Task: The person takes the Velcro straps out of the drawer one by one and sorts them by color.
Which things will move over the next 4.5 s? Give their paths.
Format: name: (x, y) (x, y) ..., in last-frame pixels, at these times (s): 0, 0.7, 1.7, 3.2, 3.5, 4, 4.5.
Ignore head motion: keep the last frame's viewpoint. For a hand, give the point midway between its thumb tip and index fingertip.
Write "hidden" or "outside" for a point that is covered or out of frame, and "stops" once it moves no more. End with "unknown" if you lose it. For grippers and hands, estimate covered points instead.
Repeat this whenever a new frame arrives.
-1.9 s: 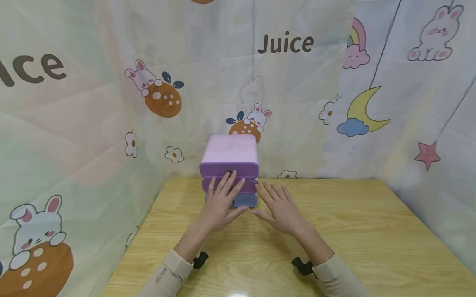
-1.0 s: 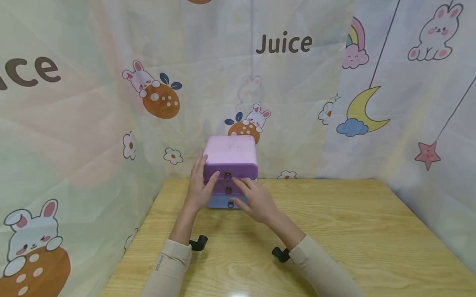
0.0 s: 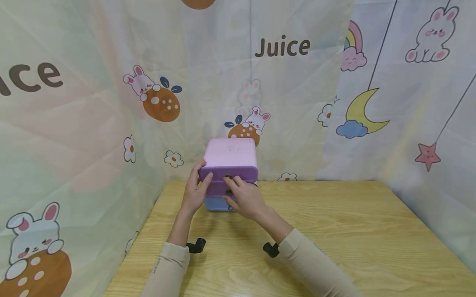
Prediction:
purple top drawer: (228, 173) (229, 174) (230, 179) (227, 190) (226, 192) stops
right hand: (224, 189) (230, 187) (227, 193) (224, 209) (223, 213) (222, 217) (221, 206)

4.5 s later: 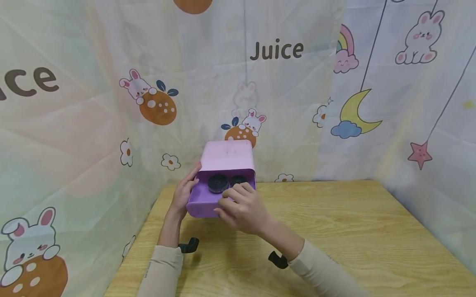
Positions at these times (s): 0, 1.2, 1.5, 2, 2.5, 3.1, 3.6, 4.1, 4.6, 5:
black Velcro strap roll: (238, 181) (238, 181) (238, 183) (238, 185) (238, 186) (235, 180) (251, 166) (271, 166) (282, 175) (289, 185)
right hand: (219, 207) (230, 188) (233, 187) (236, 190) (236, 191) (237, 187) (253, 172) (271, 170) (281, 180) (289, 189)

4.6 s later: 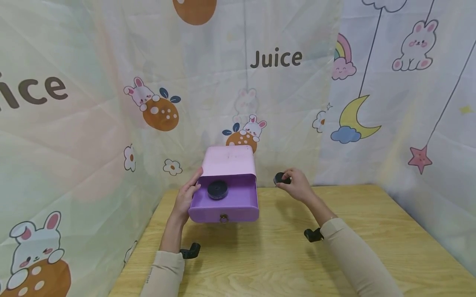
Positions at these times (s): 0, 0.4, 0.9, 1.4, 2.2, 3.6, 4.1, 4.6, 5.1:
black Velcro strap roll: (282, 179) (289, 189) (291, 194) (294, 199) stops
right hand: (282, 184) (290, 193) (292, 198) (294, 203) (292, 190) (242, 171) (227, 179) (224, 186) (220, 190)

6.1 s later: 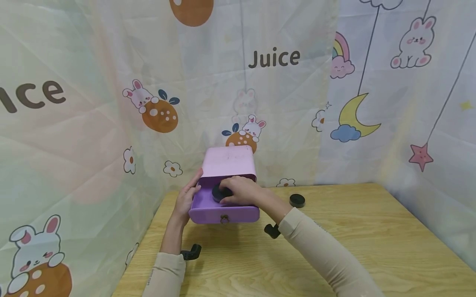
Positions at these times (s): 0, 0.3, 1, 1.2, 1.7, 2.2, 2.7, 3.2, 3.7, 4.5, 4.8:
black Velcro strap roll: (222, 193) (224, 193) (219, 188) (220, 183) (227, 174) (245, 168) (260, 165) (270, 167) (275, 171) (276, 178) (274, 184)
right hand: (221, 199) (223, 199) (219, 195) (220, 190) (228, 181) (245, 174) (259, 170) (268, 171) (274, 174) (276, 182) (274, 188)

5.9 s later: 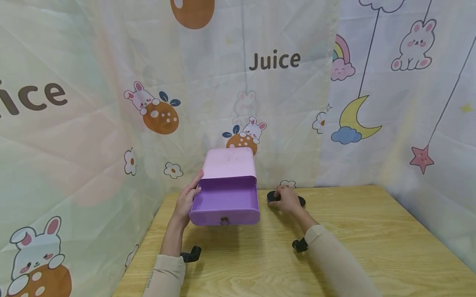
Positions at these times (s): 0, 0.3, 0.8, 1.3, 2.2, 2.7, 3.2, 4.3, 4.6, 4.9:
right hand: (275, 202) (275, 206) (276, 207) (272, 192) (248, 181) (233, 195) (225, 213) (225, 228) (226, 233) (231, 235)

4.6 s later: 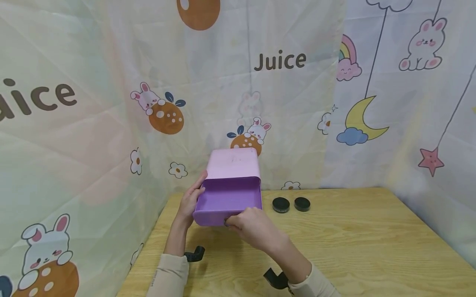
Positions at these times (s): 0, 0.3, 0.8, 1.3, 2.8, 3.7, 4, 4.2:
purple top drawer: (228, 205) (229, 205) (229, 204) (229, 203) (233, 188) (233, 185) stops
right hand: (230, 233) (234, 235) (230, 226) (227, 223) (232, 197) (230, 191) stops

